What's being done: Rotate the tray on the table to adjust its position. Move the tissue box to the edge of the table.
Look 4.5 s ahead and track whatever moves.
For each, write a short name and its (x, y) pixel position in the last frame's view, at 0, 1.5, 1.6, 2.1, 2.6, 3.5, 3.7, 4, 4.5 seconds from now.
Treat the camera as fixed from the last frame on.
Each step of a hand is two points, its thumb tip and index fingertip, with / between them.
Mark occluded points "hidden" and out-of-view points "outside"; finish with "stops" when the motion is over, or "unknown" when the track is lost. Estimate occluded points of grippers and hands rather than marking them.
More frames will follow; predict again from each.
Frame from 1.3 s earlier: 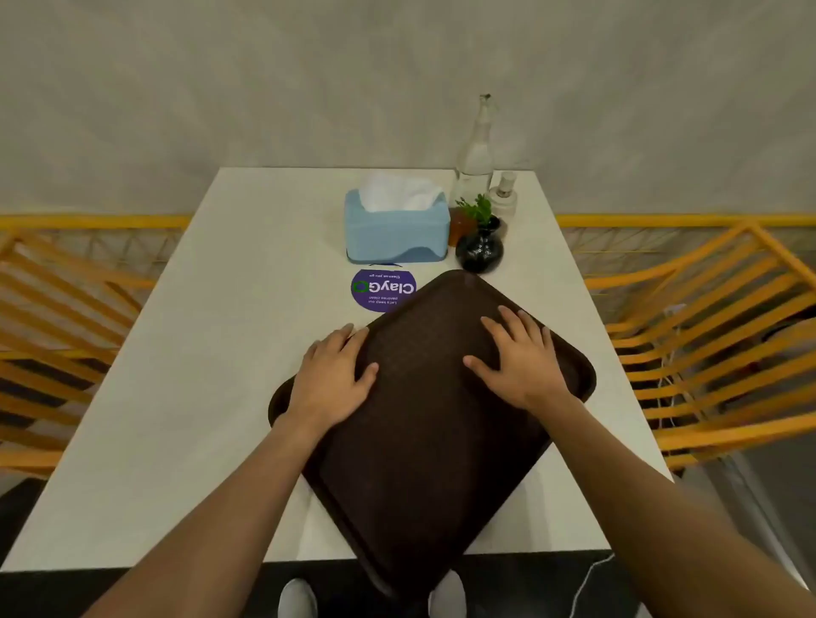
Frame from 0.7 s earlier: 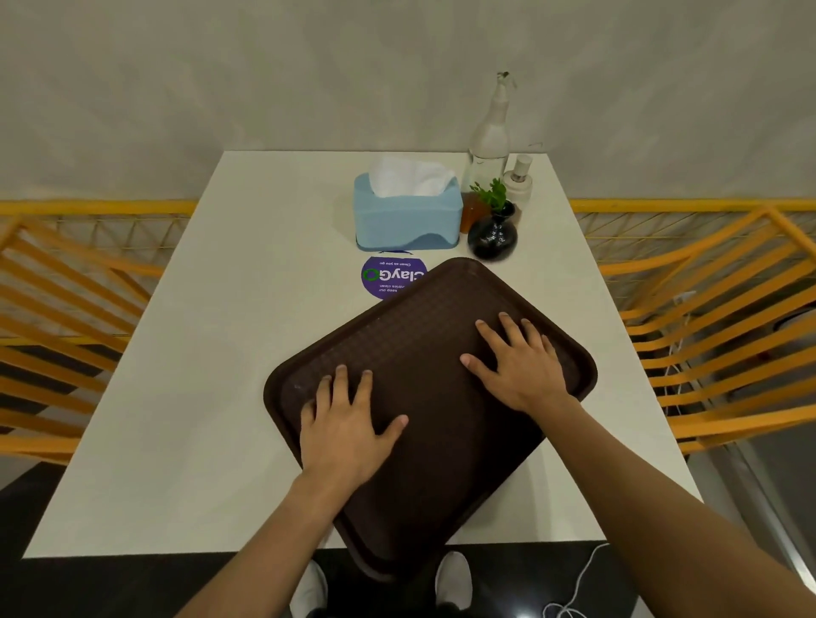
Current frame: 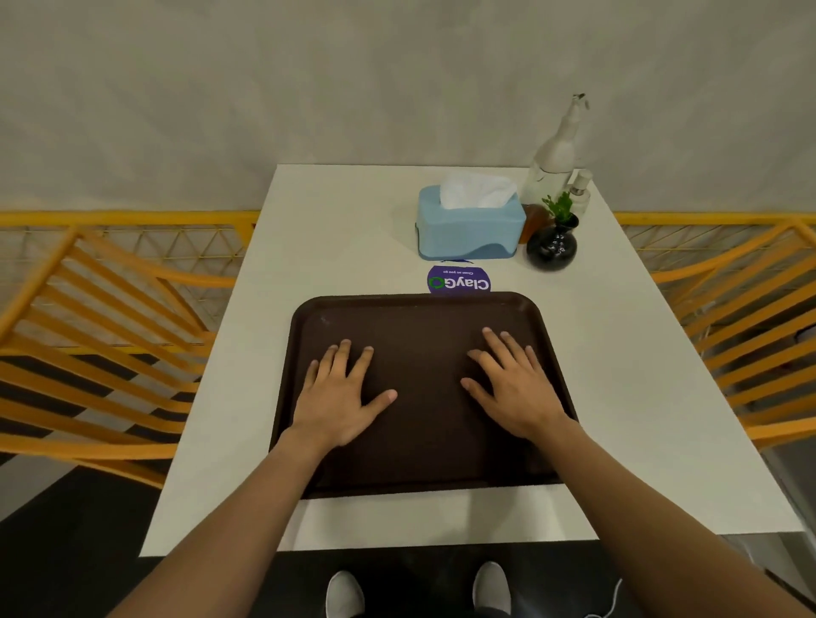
dark brown tray: (421, 389) (377, 399) (376, 399) (363, 364) (363, 346) (356, 352) (351, 351) (360, 342) (360, 342)
left hand: (392, 387)/(367, 343) (255, 352)/(227, 323) (253, 367)/(228, 340) (235, 341)/(235, 314) (231, 317)/(230, 294) (233, 319)/(230, 296) (254, 296)/(251, 272) (358, 246)/(348, 220) (462, 231)/(428, 201)
right hand: (467, 378)/(470, 354) (421, 340)/(426, 307) (422, 341)/(428, 307) (410, 328)/(421, 299) (402, 315)/(415, 293) (402, 316)/(418, 294) (406, 301)/(427, 284) (456, 258)/(476, 234) (498, 224)/(528, 197)

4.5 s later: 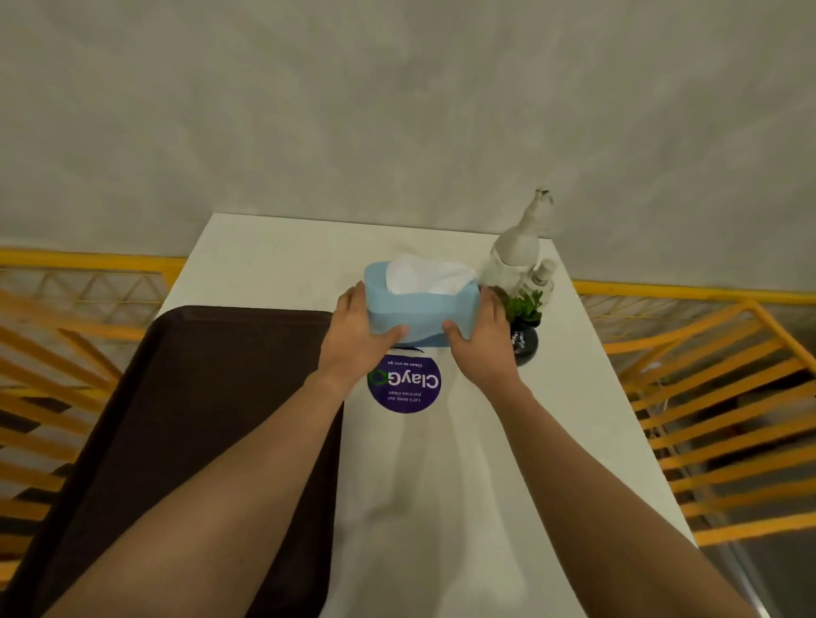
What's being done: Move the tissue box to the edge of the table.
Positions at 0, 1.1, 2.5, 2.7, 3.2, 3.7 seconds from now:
light blue tissue box: (422, 303) (386, 266) (242, 236) (247, 228) (251, 216) (253, 215)
left hand: (407, 328)/(371, 285) (364, 272)/(339, 250) (201, 240)/(187, 220) (207, 233)/(193, 213) (212, 222)/(202, 209) (213, 220)/(205, 207)
right hand: (450, 319)/(485, 288) (415, 275)/(433, 263) (258, 243)/(286, 225) (259, 239)/(291, 221) (269, 228)/(295, 211) (271, 225)/(295, 209)

